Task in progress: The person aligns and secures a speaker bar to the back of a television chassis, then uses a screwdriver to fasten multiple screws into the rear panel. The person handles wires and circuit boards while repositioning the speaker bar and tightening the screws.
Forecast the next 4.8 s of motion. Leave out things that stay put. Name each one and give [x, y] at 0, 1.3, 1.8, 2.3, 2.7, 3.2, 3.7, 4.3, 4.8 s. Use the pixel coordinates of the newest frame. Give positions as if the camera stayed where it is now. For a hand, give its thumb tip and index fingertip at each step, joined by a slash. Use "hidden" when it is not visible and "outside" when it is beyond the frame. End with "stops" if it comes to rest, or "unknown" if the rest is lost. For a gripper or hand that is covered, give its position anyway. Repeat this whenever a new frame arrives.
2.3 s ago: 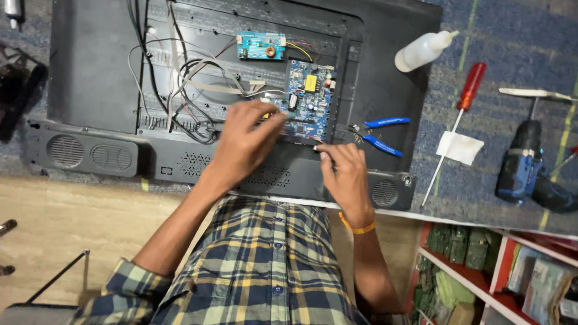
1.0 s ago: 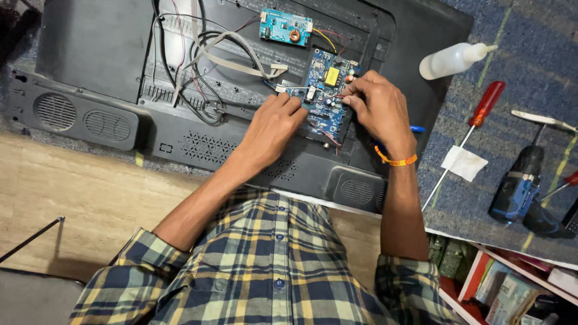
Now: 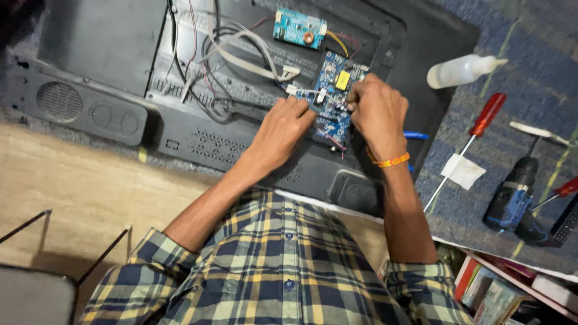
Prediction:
flat grey-white ribbon cable: [242, 63] [242, 63] [242, 63] [242, 63] [233, 71] [254, 39] [258, 61] [230, 70] [228, 68]
thin white wire: [208, 33] [208, 33] [208, 33] [211, 9] [202, 26] [211, 31] [220, 39] [229, 20] [229, 20]
left hand: [306, 127]/[310, 120] [157, 95]/[145, 88] [120, 92]/[123, 85] [173, 16]/[184, 20] [146, 26]/[173, 32] [164, 46]/[171, 42] [167, 74]/[165, 53] [238, 136]/[241, 124] [248, 127]/[242, 119]
right hand: [352, 102]/[354, 99] [357, 47]/[364, 39] [335, 125]/[338, 117] [270, 114]/[272, 101] [293, 97]/[283, 75] [314, 91]/[315, 86] [300, 125]/[301, 121] [272, 126]/[276, 119] [271, 121]/[274, 114]

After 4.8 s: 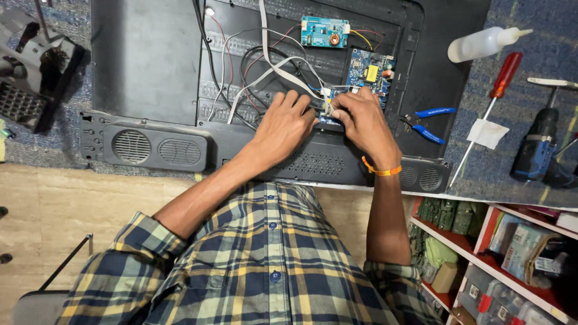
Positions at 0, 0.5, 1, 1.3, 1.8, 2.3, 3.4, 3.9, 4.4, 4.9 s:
flat grey-white ribbon cable: [282, 74] [280, 69] [277, 68] [276, 66] [277, 69] [279, 64] [285, 59] [285, 63] stops
left hand: [316, 124]/[308, 118] [312, 117]/[317, 109] [316, 114]/[312, 112] [315, 111]/[310, 112] [317, 110]/[309, 113] [316, 106]/[310, 109] [318, 104]/[314, 109] [319, 106]/[313, 110] [319, 102]/[313, 106] [324, 104]/[316, 106]
right hand: [332, 115]/[334, 109] [332, 110]/[333, 98] [329, 108]/[331, 99] [330, 108]/[332, 101] [320, 108]/[329, 100] [350, 100]/[352, 91] [335, 111]/[341, 96] [325, 102]/[335, 97] [340, 105]/[350, 98] [340, 100]/[351, 98]

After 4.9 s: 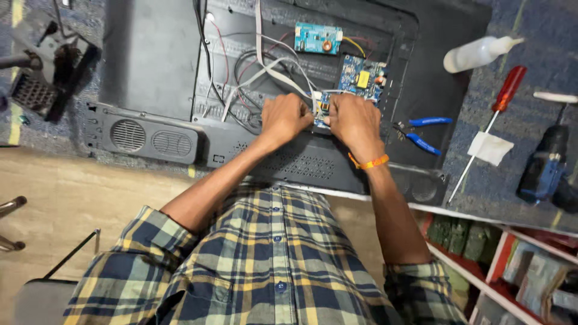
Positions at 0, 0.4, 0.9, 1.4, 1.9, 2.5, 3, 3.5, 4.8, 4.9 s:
long black speaker bar: [269, 161] [269, 161] [269, 161] [266, 159] [257, 178] [243, 187] [237, 177] [234, 181] [213, 185] [213, 188]
flat grey-white ribbon cable: [278, 76] [288, 66] [288, 66] [288, 66] [288, 66] [288, 66] [277, 66] [265, 66] [257, 111] [262, 110]
left hand: [312, 117]/[304, 119] [321, 114]/[314, 111] [95, 115]/[80, 110] [97, 104]/[91, 98] [66, 117]/[72, 114] [64, 141]/[76, 143] [60, 139]/[83, 143] [53, 135]/[73, 131] [52, 134]/[72, 134] [53, 134]/[77, 138]
right hand: [327, 114]/[337, 113] [325, 100]/[333, 96] [245, 160]/[244, 144] [185, 171]/[173, 125] [189, 180]/[164, 165] [177, 205]/[170, 193] unknown

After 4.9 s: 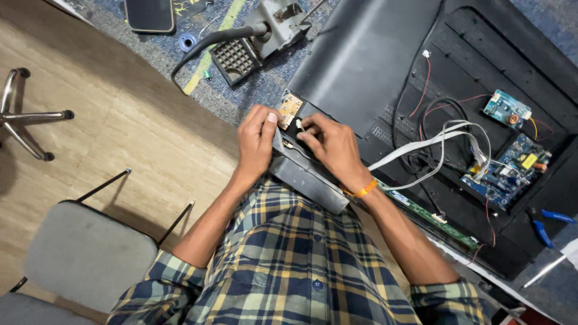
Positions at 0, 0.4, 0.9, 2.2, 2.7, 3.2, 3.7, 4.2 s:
long black speaker bar: [384, 215] [384, 216] [380, 217] [375, 214] stops
flat grey-white ribbon cable: [408, 147] [409, 160] [407, 153] [402, 151] stops
left hand: [272, 114]/[278, 122] [266, 122]/[277, 130] [262, 119]/[275, 131] [256, 118]/[269, 132] [254, 117]/[267, 131] stops
right hand: [300, 136]/[304, 126] [301, 129]/[304, 122] [298, 127]/[301, 124] [293, 128]/[293, 121] [290, 130]/[290, 123] [288, 127]/[290, 120] stops

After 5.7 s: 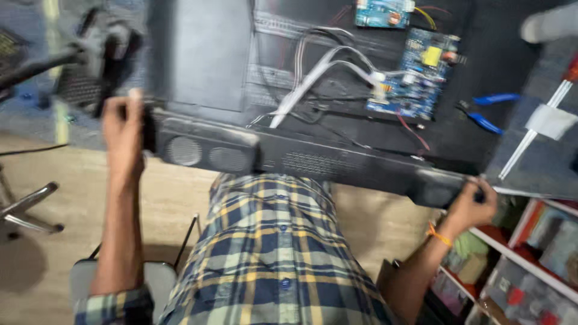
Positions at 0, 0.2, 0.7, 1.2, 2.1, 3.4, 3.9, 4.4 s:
long black speaker bar: [312, 161] [312, 159] [325, 145] [324, 144] [317, 141] [314, 142] [307, 137] [268, 136]
left hand: [135, 92]/[137, 105] [140, 107]/[134, 107] [156, 90]/[143, 99] [152, 94]/[143, 96] [145, 96]/[140, 94] [144, 86]/[140, 82] [141, 89]/[141, 86] [142, 117]/[137, 111]
right hand: [474, 179]/[479, 179] [481, 177]/[484, 178] [497, 152]/[502, 157] [499, 151]/[497, 152] [497, 141]/[501, 142] [267, 99]/[264, 93] [247, 91]/[255, 79] [183, 139]/[177, 90]

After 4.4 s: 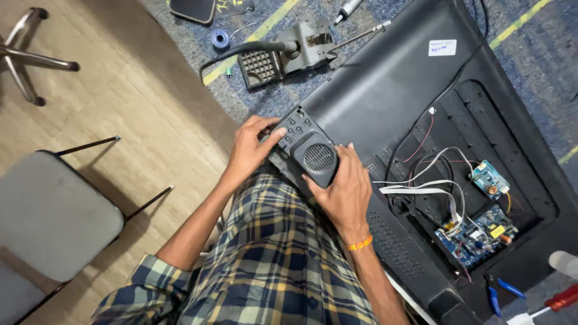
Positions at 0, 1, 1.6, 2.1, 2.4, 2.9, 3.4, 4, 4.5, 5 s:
long black speaker bar: [377, 226] [372, 204] [374, 225] [354, 223] [347, 215] [397, 243] [404, 249] [393, 235] [389, 225] [393, 223]
long red-handled screwdriver: [540, 312] [540, 312] [540, 312] [540, 312] [545, 317] [561, 308] outside [485, 203] [475, 206] [464, 207]
left hand: [283, 132]/[277, 121] [307, 119]/[295, 94] [292, 121]/[273, 108] [290, 115]/[276, 111] [291, 110]/[285, 111] [345, 152]/[333, 126] [345, 147]/[351, 129] [356, 157]/[367, 152] [352, 153]/[363, 150] [354, 153]/[363, 149]
right hand: [304, 174]/[337, 143] [304, 167]/[335, 139] [349, 178]/[381, 158] outside [555, 321]/outside outside outside [476, 192]/[552, 190] [461, 188]/[531, 185] [439, 192]/[512, 180]

